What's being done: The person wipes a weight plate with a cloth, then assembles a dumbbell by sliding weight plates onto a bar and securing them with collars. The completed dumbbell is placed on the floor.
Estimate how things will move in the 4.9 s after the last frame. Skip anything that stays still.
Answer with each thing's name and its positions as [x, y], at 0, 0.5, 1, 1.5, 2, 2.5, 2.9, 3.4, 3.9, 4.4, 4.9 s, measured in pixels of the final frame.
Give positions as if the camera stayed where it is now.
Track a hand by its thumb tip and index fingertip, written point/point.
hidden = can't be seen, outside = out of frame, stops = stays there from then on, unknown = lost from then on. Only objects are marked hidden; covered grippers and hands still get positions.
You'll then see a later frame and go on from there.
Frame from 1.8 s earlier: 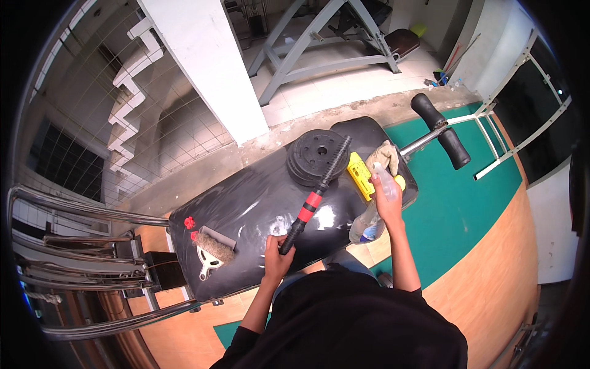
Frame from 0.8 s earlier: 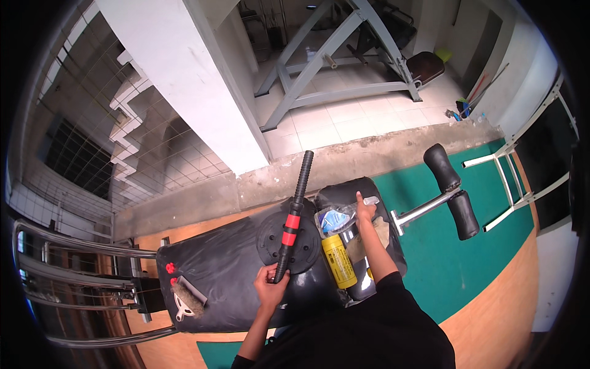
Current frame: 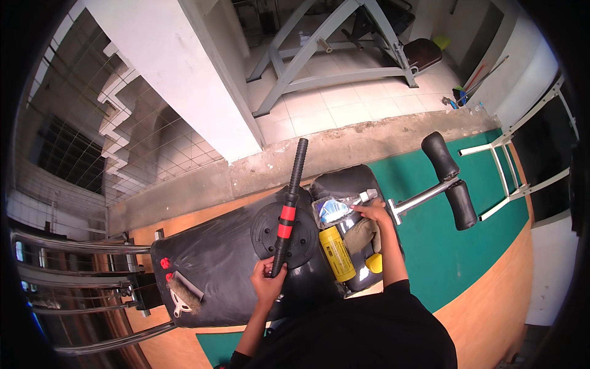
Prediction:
black and red dumbbell bar: [286, 222] [290, 226] [277, 252] [293, 264] [297, 257] [303, 253] [300, 250] [309, 256] [329, 250] [341, 250] [317, 263]
beige cloth: [362, 236] [363, 232] [369, 242] [291, 309] [288, 292] [295, 296] [280, 302] [326, 237] [368, 244] [363, 240] [347, 273]
left hand: [284, 265]/[274, 260] [287, 269]/[278, 263] [278, 297]/[273, 291] [279, 305]/[270, 293] [287, 300]/[281, 289] [293, 303]/[288, 288] [295, 297]/[291, 284] [299, 309]/[297, 293] [307, 297]/[312, 290] [317, 297]/[315, 286] [293, 306]/[290, 291]
right hand: [353, 205]/[372, 199] [369, 219]/[377, 207] [395, 197]/[398, 174] [291, 249]/[303, 237] [289, 252]/[297, 243] [303, 222]/[316, 218] [302, 248]/[311, 243] [342, 188]/[352, 185] [381, 202]/[366, 196] [348, 209]/[344, 205] [365, 221]/[356, 217]

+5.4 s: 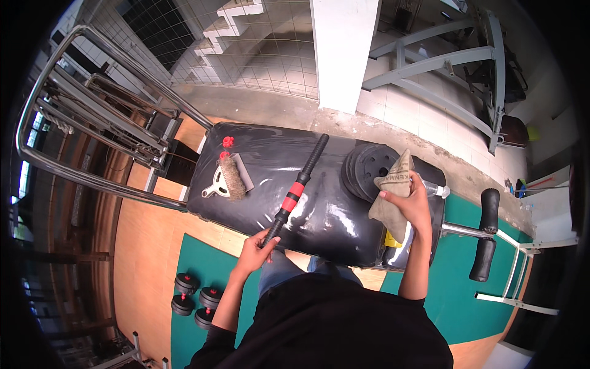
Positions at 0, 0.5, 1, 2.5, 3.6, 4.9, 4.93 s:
black and red dumbbell bar: [293, 196] [283, 192] [285, 192] [304, 205] [277, 174] [271, 179] [272, 178]
beige cloth: [394, 194] [329, 147] [286, 174] [302, 212] [343, 191] [333, 230] [333, 231]
left hand: [279, 240]/[278, 231] [270, 223]/[267, 217] [273, 221]/[271, 216] [272, 132]/[283, 149] [221, 129]/[224, 145] [219, 124]/[217, 143] [220, 122]/[218, 142]
right hand: [384, 191]/[393, 178] [326, 146]/[329, 133] [286, 194]/[285, 184] [313, 203]/[308, 194] [344, 206]/[344, 196] [338, 221]/[333, 215] [339, 219]/[333, 215]

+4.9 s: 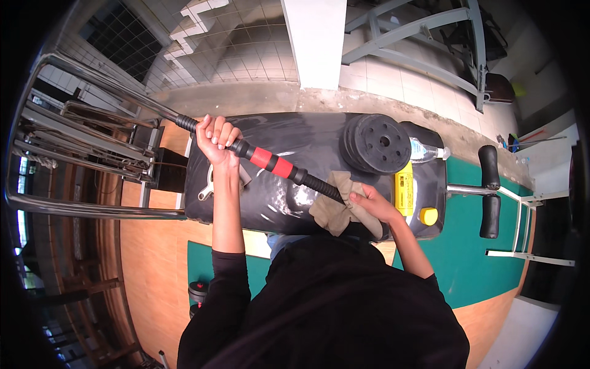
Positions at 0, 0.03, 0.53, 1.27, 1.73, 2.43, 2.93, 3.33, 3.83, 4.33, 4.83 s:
black and red dumbbell bar: [271, 163] [273, 163] [290, 161] [298, 154] [298, 159] [299, 160] [279, 167] [264, 151] [327, 157] [300, 166] [284, 181]
beige cloth: [343, 206] [343, 207] [333, 218] [336, 173] [325, 207] [322, 190] [328, 161] [277, 156] [328, 148] [326, 149] [271, 189]
left hand: [205, 115]/[207, 136] [206, 113]/[208, 135] [233, 94]/[231, 116] [243, 106]/[247, 118] [265, 110]/[270, 130] [240, 109]/[261, 123] [175, 120]/[197, 136] [241, 105]/[254, 129] [299, 166]/[286, 153] [296, 203]/[288, 210] [273, 223]/[266, 217]
right hand: [348, 196]/[341, 190] [348, 194]/[340, 190] [339, 198]/[325, 192] [327, 186]/[336, 168] [330, 196]/[324, 186] [327, 197]/[325, 181] [329, 169]/[331, 156] [265, 174]/[273, 138] [330, 150]/[331, 145] [326, 132]/[330, 130] [280, 197]/[273, 189]

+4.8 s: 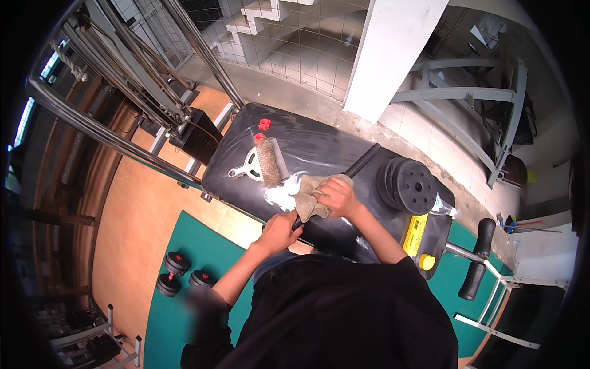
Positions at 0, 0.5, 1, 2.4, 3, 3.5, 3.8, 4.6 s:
black and red dumbbell bar: [327, 192] [309, 207] [287, 205] [367, 210] [362, 205] [328, 198] [323, 200] [338, 198]
beige cloth: [313, 195] [325, 178] [364, 153] [374, 206] [399, 233] [443, 236] [431, 230] [439, 228]
left hand: [303, 227]/[298, 219] [288, 243]/[280, 239] [274, 236]/[273, 246] [370, 166]/[370, 171] [348, 158]/[355, 166] [298, 174]/[306, 176] [299, 179]/[302, 185] [346, 212]/[350, 190]
right hand: [318, 205]/[316, 195] [336, 181]/[330, 176] [375, 145]/[365, 144] [382, 195]/[371, 192] [387, 246]/[393, 235] [444, 227]/[449, 236] [424, 220]/[437, 224] [422, 202]/[439, 194]

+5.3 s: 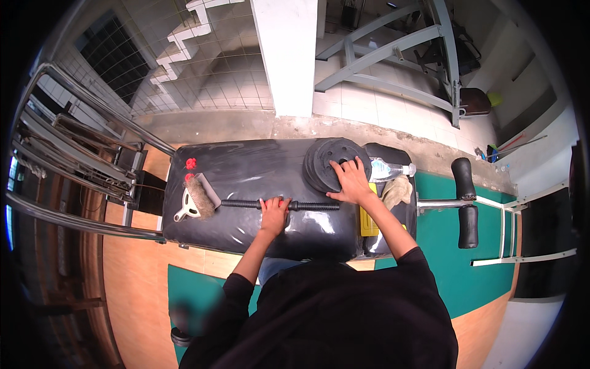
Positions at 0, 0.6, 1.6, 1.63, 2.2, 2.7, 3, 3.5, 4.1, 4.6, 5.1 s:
black and red dumbbell bar: [276, 205] [276, 214] [261, 217] [260, 219] [278, 229] [258, 209] [246, 202] [242, 201] [236, 199] [237, 200] [249, 199]
black weight plate: [343, 164] [363, 223] [317, 223] [315, 224] [308, 224] [291, 205] [274, 191] [266, 199] [262, 199] [263, 200] [278, 199]
black weight plate: hidden [335, 161] [335, 161] [335, 161] [335, 161] [335, 161] [335, 161] [335, 161] [334, 161] [352, 147] [354, 214]
left hand: [287, 212]/[289, 198] [287, 224]/[291, 212] [275, 227]/[280, 213] [276, 227]/[280, 214] [292, 238]/[295, 224] [274, 218]/[277, 205] [259, 208]/[263, 195] [249, 206]/[251, 199] [240, 207]/[246, 201] [241, 207]/[245, 202] [260, 205]/[264, 194]
right hand: [330, 193]/[335, 161] [371, 217]/[374, 213] [356, 211]/[356, 208] [358, 204]/[359, 199] [294, 241]/[320, 226] [282, 219]/[299, 207] [260, 209]/[281, 191] [279, 218]/[278, 206] [313, 187]/[332, 160] [347, 154]/[359, 147] [370, 210]/[363, 208]

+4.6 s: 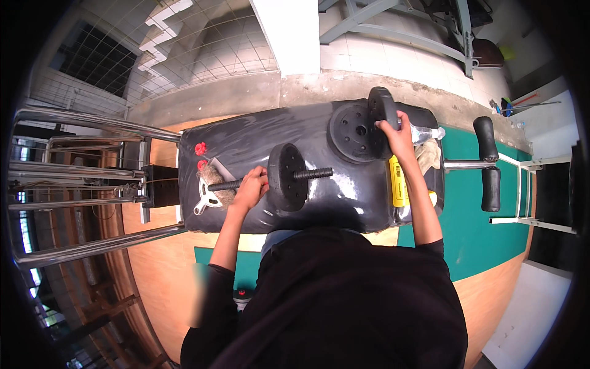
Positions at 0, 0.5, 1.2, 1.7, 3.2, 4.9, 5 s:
black and red dumbbell bar: [260, 181] [273, 179] [276, 174] [267, 176] [276, 184] [284, 191] [283, 192]
black weight plate: [288, 176] [302, 176] [306, 177] [294, 178] [304, 183] [318, 191] [316, 190]
black weight plate: [383, 115] [388, 189] [349, 188] [328, 176] [319, 181] [333, 190] [331, 190]
red dumbbell collar: [200, 149] [200, 149] [200, 149] [200, 149] [200, 149] [244, 139] [257, 145]
left hand: [265, 187]/[269, 181] [286, 183]/[289, 171] [288, 181]/[294, 169] [281, 185]/[286, 172] [291, 190]/[294, 176] [249, 145]/[244, 132] [261, 150]/[257, 136]
right hand: [379, 124]/[390, 114] [407, 185]/[398, 181] [364, 190]/[365, 188] [323, 183]/[337, 168] [333, 184]/[334, 176] [343, 189]/[345, 189] [342, 187]/[343, 187]

